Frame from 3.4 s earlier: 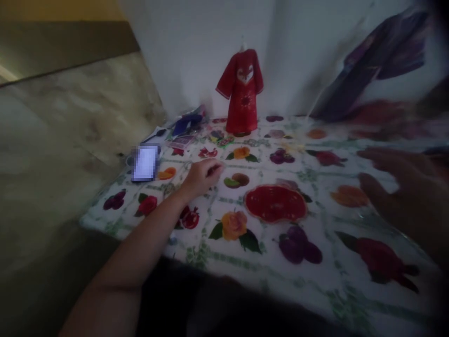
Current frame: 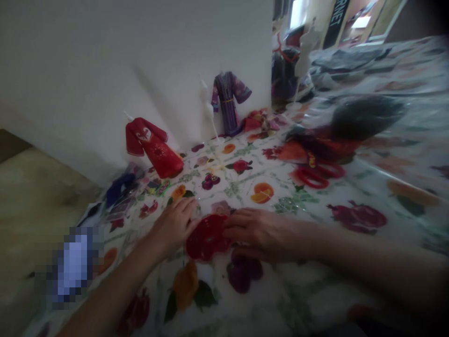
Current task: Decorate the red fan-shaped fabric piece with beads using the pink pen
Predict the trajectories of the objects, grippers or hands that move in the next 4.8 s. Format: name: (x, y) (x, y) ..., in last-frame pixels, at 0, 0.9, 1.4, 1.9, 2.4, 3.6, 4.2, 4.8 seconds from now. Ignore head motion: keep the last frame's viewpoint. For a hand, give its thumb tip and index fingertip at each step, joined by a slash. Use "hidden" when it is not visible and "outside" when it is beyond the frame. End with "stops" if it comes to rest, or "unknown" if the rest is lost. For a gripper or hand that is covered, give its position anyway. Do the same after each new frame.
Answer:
left hand: (198, 217)/(198, 204) (204, 209)/(203, 194) (200, 204)/(200, 192) (202, 190)/(197, 192) (201, 190)/(196, 193) (201, 190)/(199, 190) (201, 180)/(199, 181) (201, 189)/(200, 189)
right hand: (234, 250)/(227, 243) (236, 246)/(228, 241) (236, 246)/(229, 239) (237, 246)/(229, 238) (237, 246)/(229, 238) (237, 245)/(228, 234) stops

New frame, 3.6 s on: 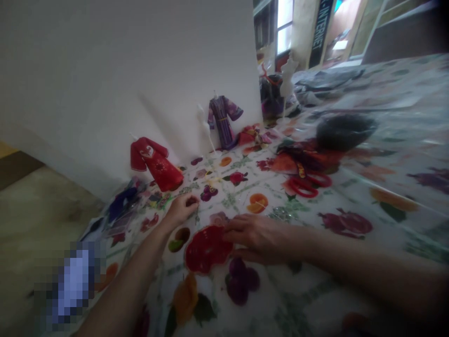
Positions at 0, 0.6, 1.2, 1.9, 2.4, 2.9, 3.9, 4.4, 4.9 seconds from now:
left hand: (200, 202)/(198, 202) (200, 192)/(198, 193) (200, 201)/(199, 201) (190, 201)/(194, 199) unknown
right hand: (233, 255)/(225, 245) (234, 255)/(225, 244) (233, 254)/(223, 242) (234, 248)/(221, 237) (255, 183)/(242, 172) (252, 185)/(242, 180) (230, 227)/(217, 224) (233, 226)/(220, 225) (232, 235)/(222, 234)

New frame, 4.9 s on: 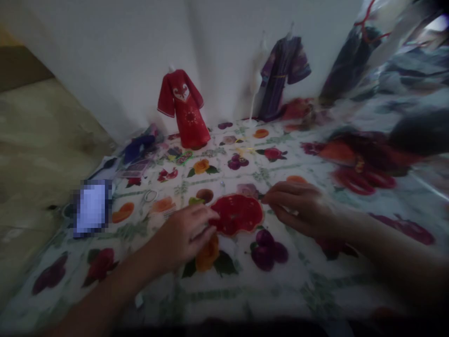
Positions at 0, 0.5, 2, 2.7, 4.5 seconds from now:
red fan-shaped fabric piece: (235, 214) (237, 212) (245, 225) (253, 224) (262, 227)
left hand: (213, 224)/(220, 219) (241, 233)/(242, 232) (254, 241)/(258, 230) (271, 245)/(273, 231) (251, 252)/(260, 246)
right hand: (275, 208)/(263, 204) (270, 266)/(277, 263) (312, 179)/(311, 186) (286, 230)/(293, 238) unknown

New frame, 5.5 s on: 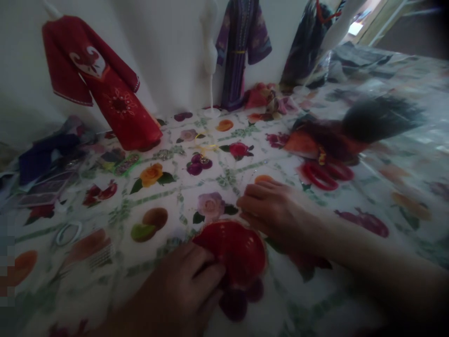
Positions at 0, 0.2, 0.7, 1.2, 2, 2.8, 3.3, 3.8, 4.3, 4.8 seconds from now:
left hand: (218, 280)/(228, 270) (216, 278)/(225, 271) (214, 274)/(226, 271) (214, 279)/(225, 282) (218, 273)/(228, 267) (218, 275)/(228, 269) (217, 273)/(229, 267) (214, 272)/(228, 267) (213, 271)/(227, 269) (217, 274)/(226, 273)
right hand: (247, 212)/(254, 224) (241, 209)/(249, 220) (241, 200)/(243, 208) (239, 205)/(244, 215) (235, 203)/(227, 199) (239, 202)/(221, 189) (240, 203)/(222, 188) (243, 205)/(238, 205) stops

